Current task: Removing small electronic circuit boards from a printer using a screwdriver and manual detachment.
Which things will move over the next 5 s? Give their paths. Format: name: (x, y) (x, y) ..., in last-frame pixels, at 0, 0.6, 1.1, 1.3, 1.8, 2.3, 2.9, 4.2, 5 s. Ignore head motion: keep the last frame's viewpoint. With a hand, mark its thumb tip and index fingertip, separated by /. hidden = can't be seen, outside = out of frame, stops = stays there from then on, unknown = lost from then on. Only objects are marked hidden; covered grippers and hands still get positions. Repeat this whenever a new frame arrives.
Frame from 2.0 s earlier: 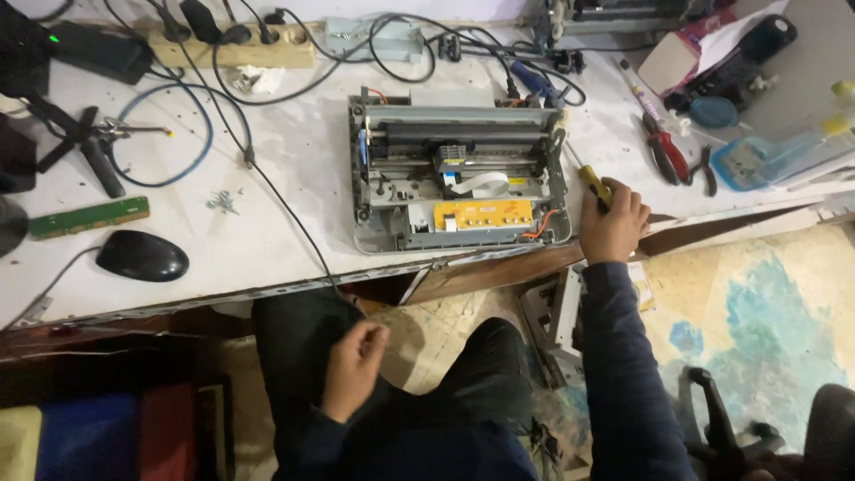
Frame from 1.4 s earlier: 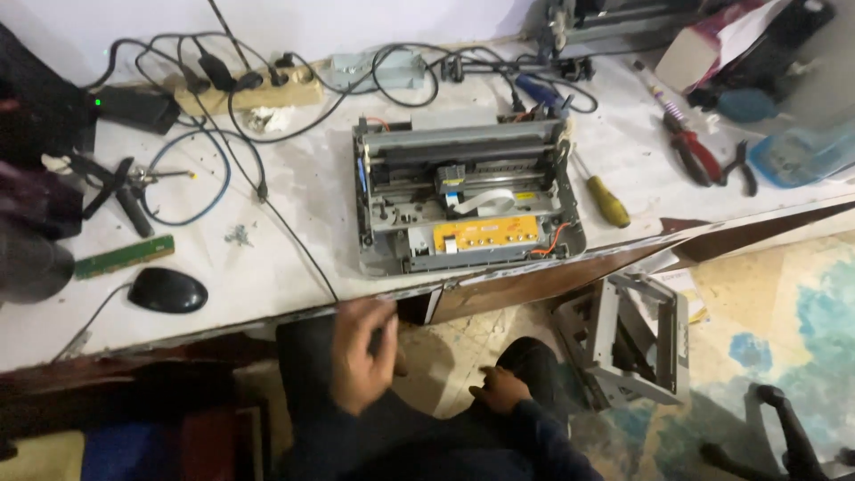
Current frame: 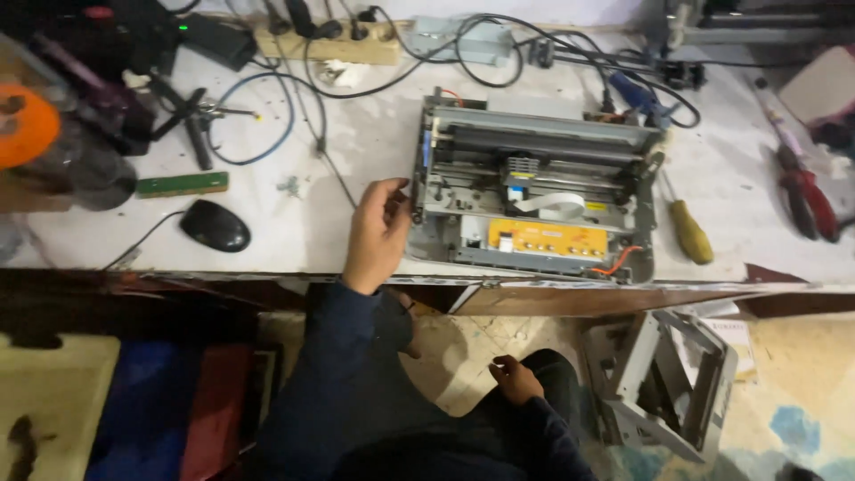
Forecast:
yellow-handled screwdriver: (681, 216) (681, 216) (681, 216) (681, 216) (681, 216) (680, 215) (756, 335) (646, 365) (567, 376)
small silver screw: hidden hidden hidden hidden hidden hidden hidden (418, 298) (431, 311)
left hand: (408, 204)/(409, 181) (386, 206)/(383, 164) (407, 192)/(414, 171) (401, 191)/(407, 168) (396, 194)/(404, 173) (270, 184)/(274, 165) (285, 178)/(285, 183) (412, 309)/(419, 293) (430, 321)/(436, 302)
right hand: (492, 366)/(497, 362) (500, 363)/(501, 357) (669, 293)/(677, 268) (682, 269)/(662, 245) (709, 267)/(713, 250) (680, 214)/(697, 215) (733, 349)/(747, 326) (682, 407)/(737, 402) (614, 401)/(663, 390)

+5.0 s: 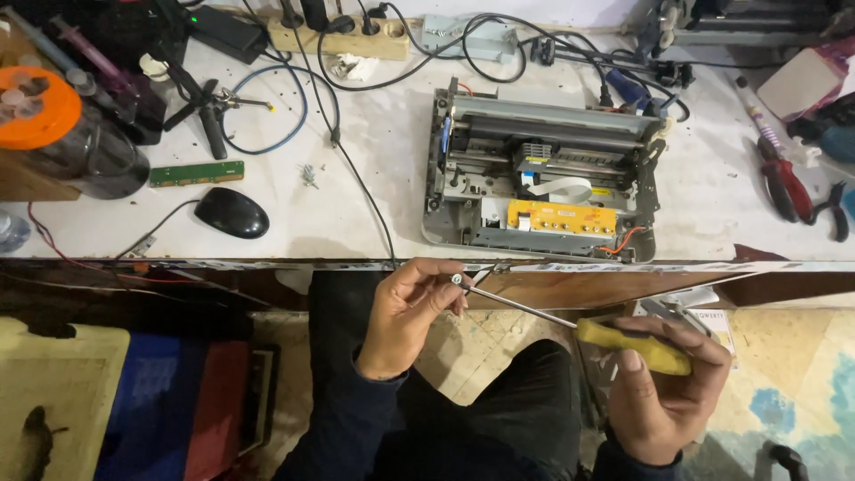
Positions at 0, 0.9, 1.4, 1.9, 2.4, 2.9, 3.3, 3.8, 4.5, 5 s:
yellow-handled screwdriver: (590, 331) (589, 324) (580, 336) (573, 311) (460, 180) (419, 131) (420, 127) (426, 139) hidden hidden
small silver screw: (457, 279) (461, 285) (460, 291) (439, 277) (430, 212) (429, 206) (432, 201) (432, 200) hidden hidden
left hand: (456, 289)/(462, 271) (459, 295)/(466, 283) (459, 301)/(466, 288) (438, 288)/(447, 275) (427, 214)/(430, 205) (427, 198)/(432, 200) (428, 200)/(434, 198) (427, 200)/(430, 199) (451, 164)/(428, 154) (457, 159)/(446, 137)
right hand: (632, 354)/(676, 341) (630, 337)/(658, 327) (613, 361)/(641, 352) (605, 342)/(629, 329) (461, 190)/(447, 161) (419, 137)/(387, 104) (419, 137)/(393, 105) (376, 166)/(447, 117) (416, 120)/(452, 107) (396, 129)/(456, 101)

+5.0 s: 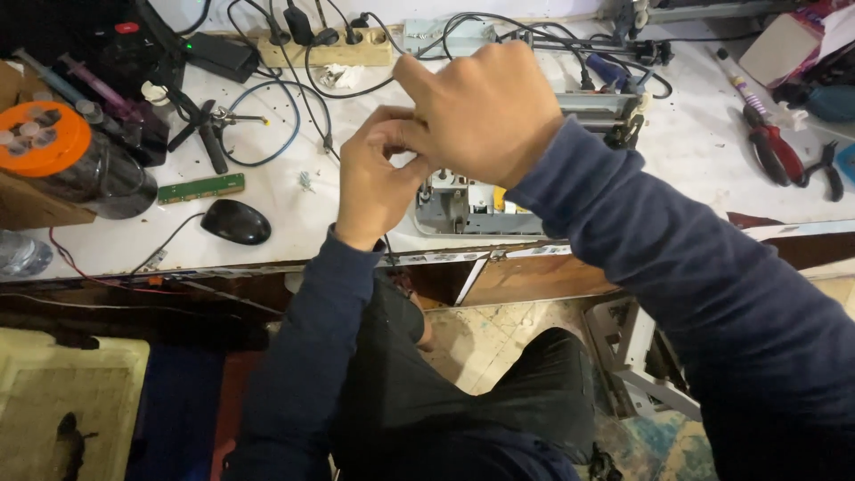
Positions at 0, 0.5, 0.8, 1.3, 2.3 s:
left hand: (438, 150)/(426, 131) (429, 148)/(430, 144) (440, 153)/(429, 153) (429, 153)/(415, 150) (420, 157)/(425, 162)
right hand: (376, 125)/(430, 94) (387, 124)/(411, 72) (380, 125)/(417, 97) (364, 135)/(409, 90) (405, 128)/(422, 115)

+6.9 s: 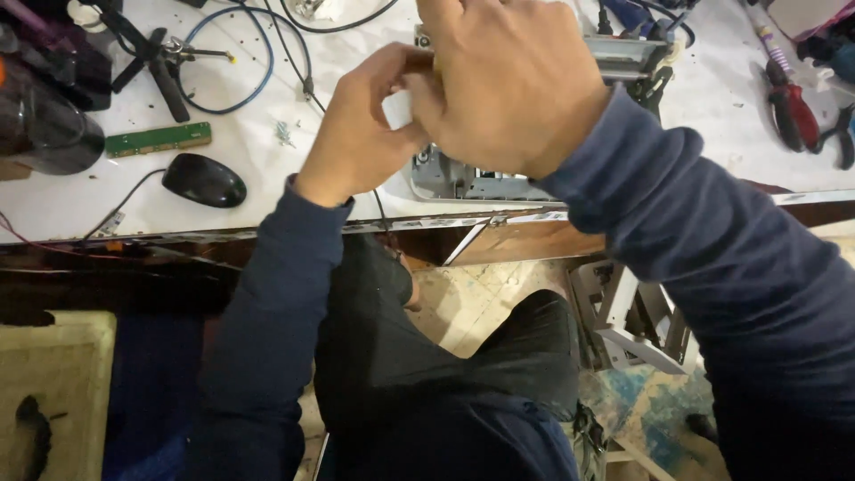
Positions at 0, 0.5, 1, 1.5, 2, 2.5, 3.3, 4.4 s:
yellow-handled screwdriver: hidden hidden (518, 68) (667, 278) (656, 283) (700, 285) (709, 326) (710, 355)
small silver screw: hidden hidden hidden hidden (258, 106) (411, 204) (540, 262) (563, 295)
left hand: (432, 106)/(443, 88) (398, 118)/(401, 75) (255, 130)/(260, 119) (279, 121)/(271, 129) (248, 97)/(251, 103) (414, 211)/(409, 192) (549, 282)/(553, 259) (560, 302)/(571, 290)
right hand: (431, 61)/outside (415, 71)/outside (553, 6)/(587, 15) (761, 281)/(761, 276) (737, 291)/(734, 281) (787, 326)/(824, 304) (774, 354)/(835, 348) (746, 392)/(840, 382)

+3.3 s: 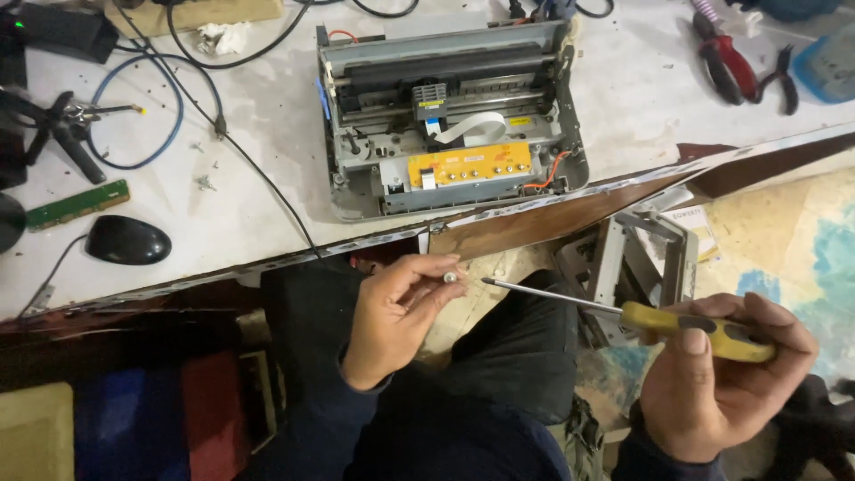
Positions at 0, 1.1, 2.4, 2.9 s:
yellow-handled screwdriver: (635, 315) (628, 350) (802, 153) (662, 82)
small silver screw: (450, 277) (477, 307) (620, 144) (569, 125)
left hand: (463, 296)/(463, 272) (478, 314)/(483, 301) (425, 335)/(414, 283) (351, 354)/(327, 327)
right hand: (697, 338)/(757, 324) (667, 385)/(752, 365) (846, 154)/outside (668, 76)/outside

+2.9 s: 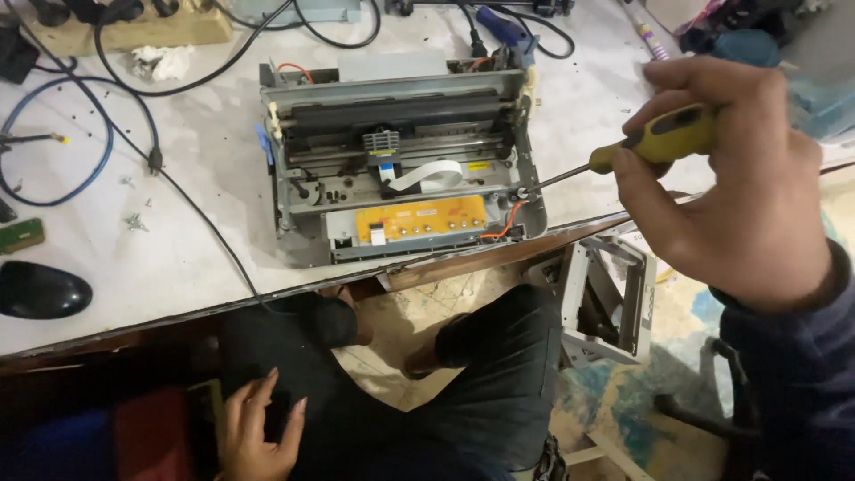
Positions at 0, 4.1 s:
yellow-handled screwdriver: (615, 158) (589, 135)
right hand: (621, 150)/(675, 77) (558, 139)/(592, 71)

